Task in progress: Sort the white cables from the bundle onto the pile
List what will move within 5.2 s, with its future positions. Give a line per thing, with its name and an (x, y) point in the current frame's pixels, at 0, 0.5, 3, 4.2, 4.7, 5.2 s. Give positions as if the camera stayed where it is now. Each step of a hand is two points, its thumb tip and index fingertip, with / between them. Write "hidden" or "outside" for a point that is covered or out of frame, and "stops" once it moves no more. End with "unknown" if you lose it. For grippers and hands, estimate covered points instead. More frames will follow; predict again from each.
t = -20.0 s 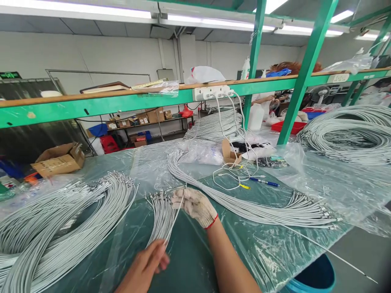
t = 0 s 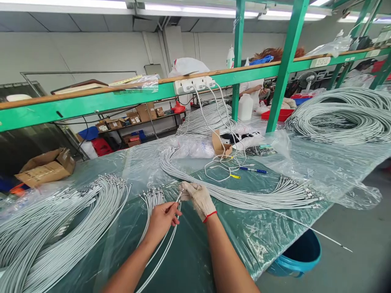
white cable: (164, 237) (160, 239) (142, 245) (153, 242) (176, 276) hidden
left hand: (182, 202)/(181, 208) (185, 193)/(184, 199) unknown
right hand: (181, 182)/(181, 192) (180, 183)/(181, 192) (167, 195)/(166, 199) (195, 180)/(179, 192) (203, 181)/(199, 188) (195, 213)/(198, 213)

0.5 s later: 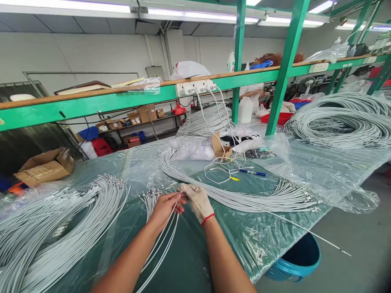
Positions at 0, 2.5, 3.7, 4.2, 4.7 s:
white cable: (159, 240) (141, 247) (152, 243) (174, 278) hidden
right hand: (180, 184)/(180, 193) (167, 196)/(166, 201) (195, 182)/(178, 194) (203, 183)/(199, 190) (194, 215)/(197, 215)

